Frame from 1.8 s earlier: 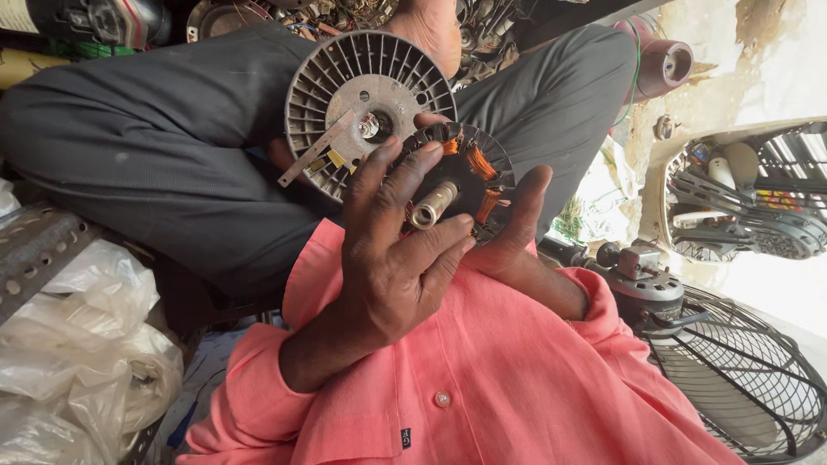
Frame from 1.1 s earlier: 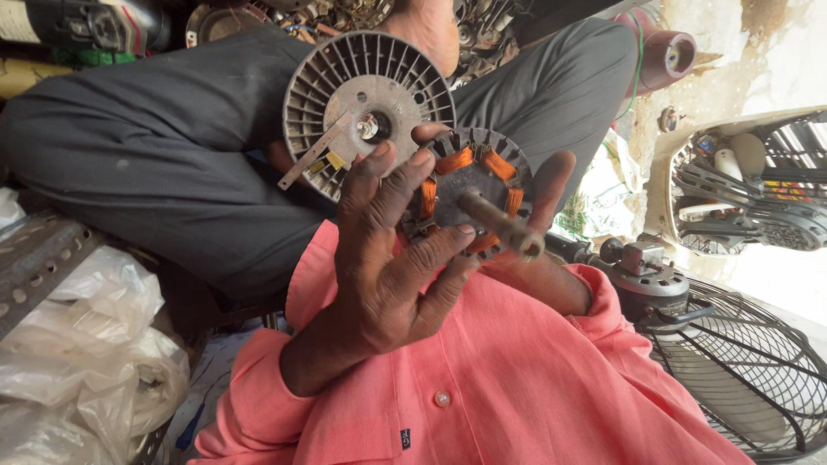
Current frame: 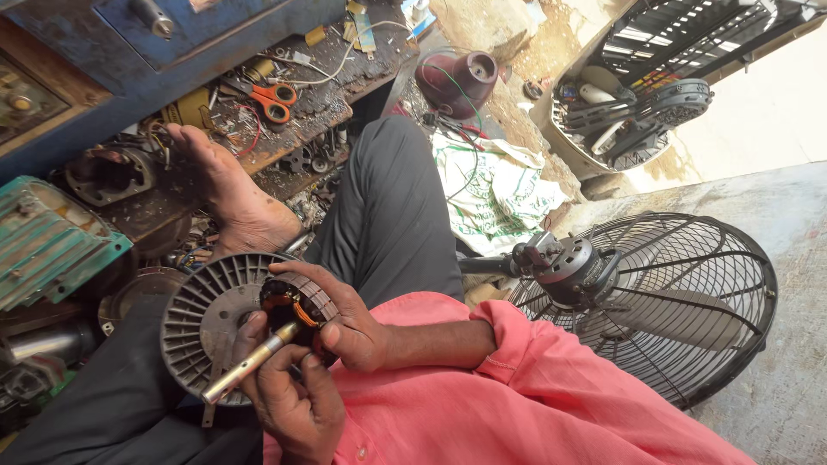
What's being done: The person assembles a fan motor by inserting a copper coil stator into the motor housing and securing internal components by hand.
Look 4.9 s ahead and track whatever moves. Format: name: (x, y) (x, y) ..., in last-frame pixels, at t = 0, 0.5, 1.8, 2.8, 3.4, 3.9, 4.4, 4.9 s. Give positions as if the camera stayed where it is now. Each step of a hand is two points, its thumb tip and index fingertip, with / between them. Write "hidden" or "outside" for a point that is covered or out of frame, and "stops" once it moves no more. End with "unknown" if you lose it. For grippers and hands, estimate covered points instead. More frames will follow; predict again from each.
copper coil stator with metal shaft: (296, 314) (289, 326) (301, 342) (297, 332) (278, 325) stops
left hand: (311, 355)/(303, 346) (301, 369)/(291, 362) (278, 395)/(254, 392) (272, 388)/(251, 381) (302, 363)/(281, 341) (303, 342)/(284, 330) (296, 343)/(275, 336) (293, 341)/(270, 330)
right hand: (331, 340)/(276, 266) (336, 293)/(268, 282) (333, 256)/(273, 331) (335, 263)/(260, 323) (328, 315)/(266, 279) (324, 311)/(268, 280) (326, 299)/(266, 283) (325, 296)/(264, 285)

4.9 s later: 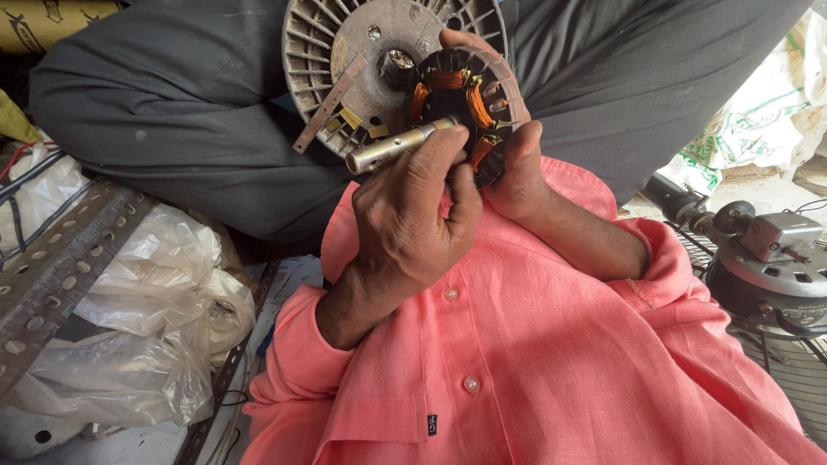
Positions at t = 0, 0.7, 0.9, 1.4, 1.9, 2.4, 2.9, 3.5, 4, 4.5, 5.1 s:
copper coil stator with metal shaft: (461, 119) (464, 119) (472, 115) (467, 121) (458, 116) (463, 104) (460, 113) (374, 100) (393, 88) (387, 82) (390, 82)
left hand: (458, 158)/(453, 129) (465, 158)/(454, 119) (434, 173)/(424, 154) (423, 200)/(374, 155) (484, 175)/(469, 158) (490, 196)/(481, 153) (479, 195)/(442, 151) (412, 110)/(395, 76) (425, 109)/(401, 73) (365, 134)/(336, 90) (429, 124)/(411, 111)
right hand: (549, 137)/(456, 47) (550, 134)/(459, 44) (582, 100)/(458, 42) (599, 58)/(442, 72) (593, 77)/(444, 57) (592, 49)/(456, 49) (598, 49)/(454, 52) (529, 62)/outside (441, 121)/(443, 55) (446, 118)/(443, 84) (427, 127)/(416, 91)

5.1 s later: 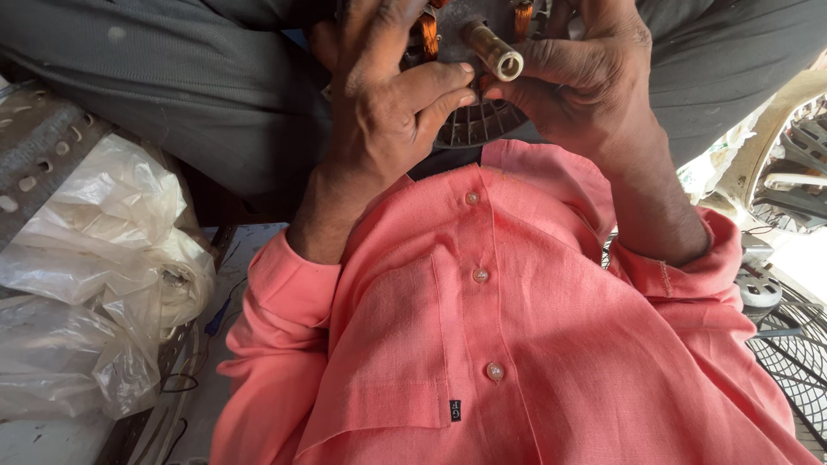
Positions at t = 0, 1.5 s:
left hand: (480, 94)/(464, 76) (564, 203)/(569, 152)
right hand: (481, 97)/(492, 52) (581, 171)/(600, 95)

